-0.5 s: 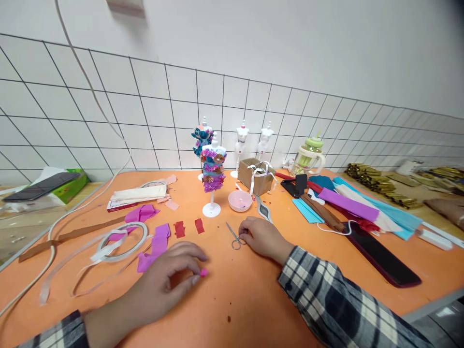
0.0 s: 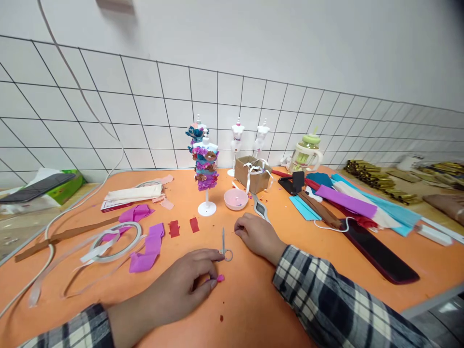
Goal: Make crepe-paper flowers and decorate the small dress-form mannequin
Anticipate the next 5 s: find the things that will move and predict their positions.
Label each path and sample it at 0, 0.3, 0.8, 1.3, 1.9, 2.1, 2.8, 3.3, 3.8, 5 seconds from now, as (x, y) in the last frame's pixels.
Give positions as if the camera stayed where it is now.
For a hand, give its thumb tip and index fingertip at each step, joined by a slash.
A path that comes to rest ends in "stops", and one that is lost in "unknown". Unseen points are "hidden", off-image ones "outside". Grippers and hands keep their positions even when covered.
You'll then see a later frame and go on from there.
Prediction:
small folded magenta crepe-paper piece: (220, 278) (210, 269) (206, 257) (196, 240) (194, 239) (197, 245) (202, 253) (203, 254) (202, 254) (200, 262)
small metal scissors: (224, 246) (224, 246) (224, 246) (220, 247) (216, 246) (213, 255) (211, 268) (212, 268) (212, 268) (214, 275)
left hand: (211, 279)/(215, 287) (203, 270)/(210, 276) (201, 259)/(204, 266) (194, 243)/(194, 249) (193, 245)/(194, 249) (195, 250)/(196, 253) (201, 257)/(202, 262) (200, 259)/(201, 264) (200, 259)/(199, 262) (203, 268)/(199, 275)
right hand: (239, 231)/(236, 233) (239, 228)/(238, 229) (242, 216)/(239, 218) (239, 252)/(232, 255) (213, 272)/(218, 254) (210, 272)/(210, 264) (206, 299)/(214, 282) (207, 298)/(215, 282) (208, 297)/(213, 281) (214, 300)/(213, 291)

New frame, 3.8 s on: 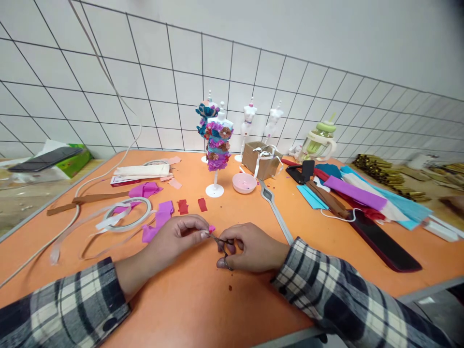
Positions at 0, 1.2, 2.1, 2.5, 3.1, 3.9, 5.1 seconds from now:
small folded magenta crepe-paper piece: (212, 229) (210, 236) (206, 225) (204, 221) (211, 226) (219, 234) (216, 226)
small metal scissors: (221, 243) (223, 250) (227, 237) (234, 223) (228, 218) stops
left hand: (210, 234)/(209, 237) (213, 242)/(208, 248) (211, 232)/(207, 237) (203, 217)/(206, 222) (212, 245)/(225, 243) (215, 235)/(215, 239) (220, 230)/(219, 232)
right hand: (217, 268)/(221, 255) (222, 271)/(220, 264) (221, 255)/(222, 251) (234, 233)/(238, 227) (231, 236)/(219, 240) (220, 235)/(224, 235) (217, 233)/(220, 232)

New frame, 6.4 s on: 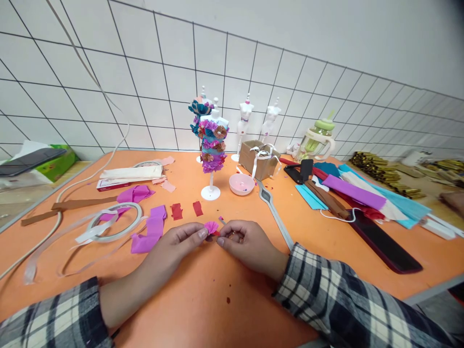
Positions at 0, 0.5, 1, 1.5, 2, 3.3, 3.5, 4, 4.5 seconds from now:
small folded magenta crepe-paper piece: (212, 228) (216, 233) (215, 241) (208, 236) (211, 235) (195, 232) (195, 233) (197, 238) (198, 239)
left hand: (209, 231)/(212, 237) (211, 237)/(211, 250) (214, 244)/(214, 250) (209, 237)/(208, 248) (207, 236)/(210, 243) (198, 237)/(201, 241) (198, 240)/(197, 244) stops
right hand: (219, 241)/(218, 241) (217, 236)/(221, 237) (217, 237)/(213, 226) (228, 222)/(224, 221) (211, 243)/(206, 233) (199, 231)/(199, 226) (200, 239)/(200, 239) (204, 239)/(206, 243) (204, 244)/(204, 243)

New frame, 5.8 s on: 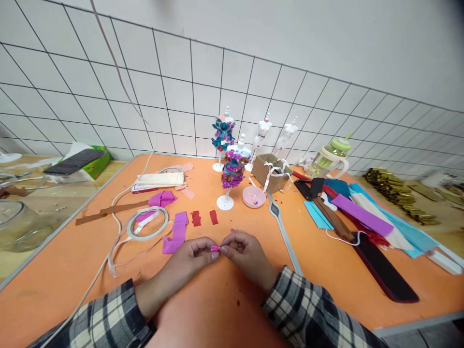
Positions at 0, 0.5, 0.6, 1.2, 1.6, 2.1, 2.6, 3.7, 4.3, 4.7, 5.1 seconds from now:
small folded magenta crepe-paper piece: (215, 249) (218, 247) (219, 249) (216, 245) (219, 253) (219, 252) (221, 253) (212, 239) (209, 234) (211, 237) (218, 250)
small metal scissors: hidden (246, 239) (246, 239) hidden hidden hidden hidden (239, 245) (227, 248) (227, 263) (223, 271)
left hand: (222, 253)/(221, 256) (219, 250)/(221, 237) (218, 248)/(222, 242) (218, 247)/(217, 246) (218, 256)/(221, 255) (215, 252)/(217, 255) (221, 256)/(224, 253) (211, 241)/(210, 245) (208, 238)/(209, 240) (210, 240)/(211, 242) (215, 251)/(216, 255)
right hand: (220, 248)/(221, 249) (223, 242)/(224, 248) (222, 246)/(223, 250) (223, 242)/(221, 243) (216, 262)/(212, 247) (218, 262)/(215, 238) (224, 252)/(226, 238) (256, 247)/(248, 248) (235, 258)/(226, 247) (222, 281)/(227, 264) (217, 292)/(224, 275)

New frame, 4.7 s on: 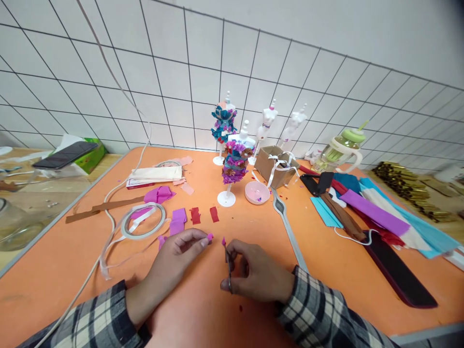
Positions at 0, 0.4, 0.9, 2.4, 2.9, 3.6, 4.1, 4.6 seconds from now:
small folded magenta crepe-paper piece: (210, 237) (218, 252) (216, 252) (215, 256) (216, 254) (218, 257) (216, 256) hidden
small metal scissors: (228, 265) (224, 275) (227, 271) (228, 271) (230, 272) (229, 273) (229, 273) (229, 266)
left hand: (210, 241)/(210, 242) (215, 253)/(217, 257) (214, 256)/(215, 263) (216, 256)/(215, 264) (219, 259)/(216, 264) (219, 258)/(215, 267) stops
right hand: (223, 285)/(228, 267) (217, 299)/(225, 278) (220, 297)/(226, 283) (221, 298)/(222, 287) (225, 293)/(222, 288) (221, 301)/(222, 286) (225, 296)/(222, 288) (225, 284)/(222, 282)

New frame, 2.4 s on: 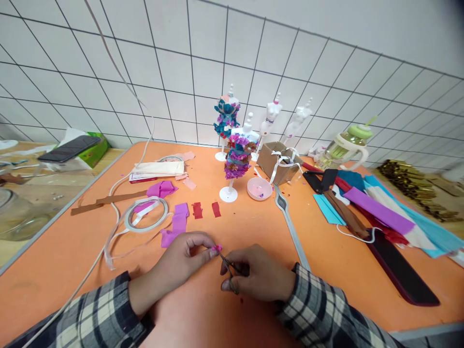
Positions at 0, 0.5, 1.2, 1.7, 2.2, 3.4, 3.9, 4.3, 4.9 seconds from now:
small folded magenta crepe-paper piece: (217, 249) (218, 248) (220, 250) (218, 249) hidden (218, 243) (225, 249) (226, 247) (228, 241)
small metal scissors: (229, 265) (231, 265) (230, 267) (231, 266) (231, 260) hidden (241, 227) stops
left hand: (218, 250)/(217, 257) (221, 253)/(217, 258) (221, 252)/(216, 260) (221, 254)/(214, 262) (219, 255)/(216, 262) (214, 240)/(220, 245) (217, 248)/(228, 254) (226, 252)/(226, 254) (227, 255)/(226, 257)
right hand: (222, 291)/(223, 280) (226, 286)/(224, 280) (223, 293)/(223, 279) (226, 288)/(223, 281) (226, 277)/(223, 275) (239, 237)/(233, 230) (229, 251)/(229, 251) (226, 249)/(228, 250) (229, 243)/(228, 246)

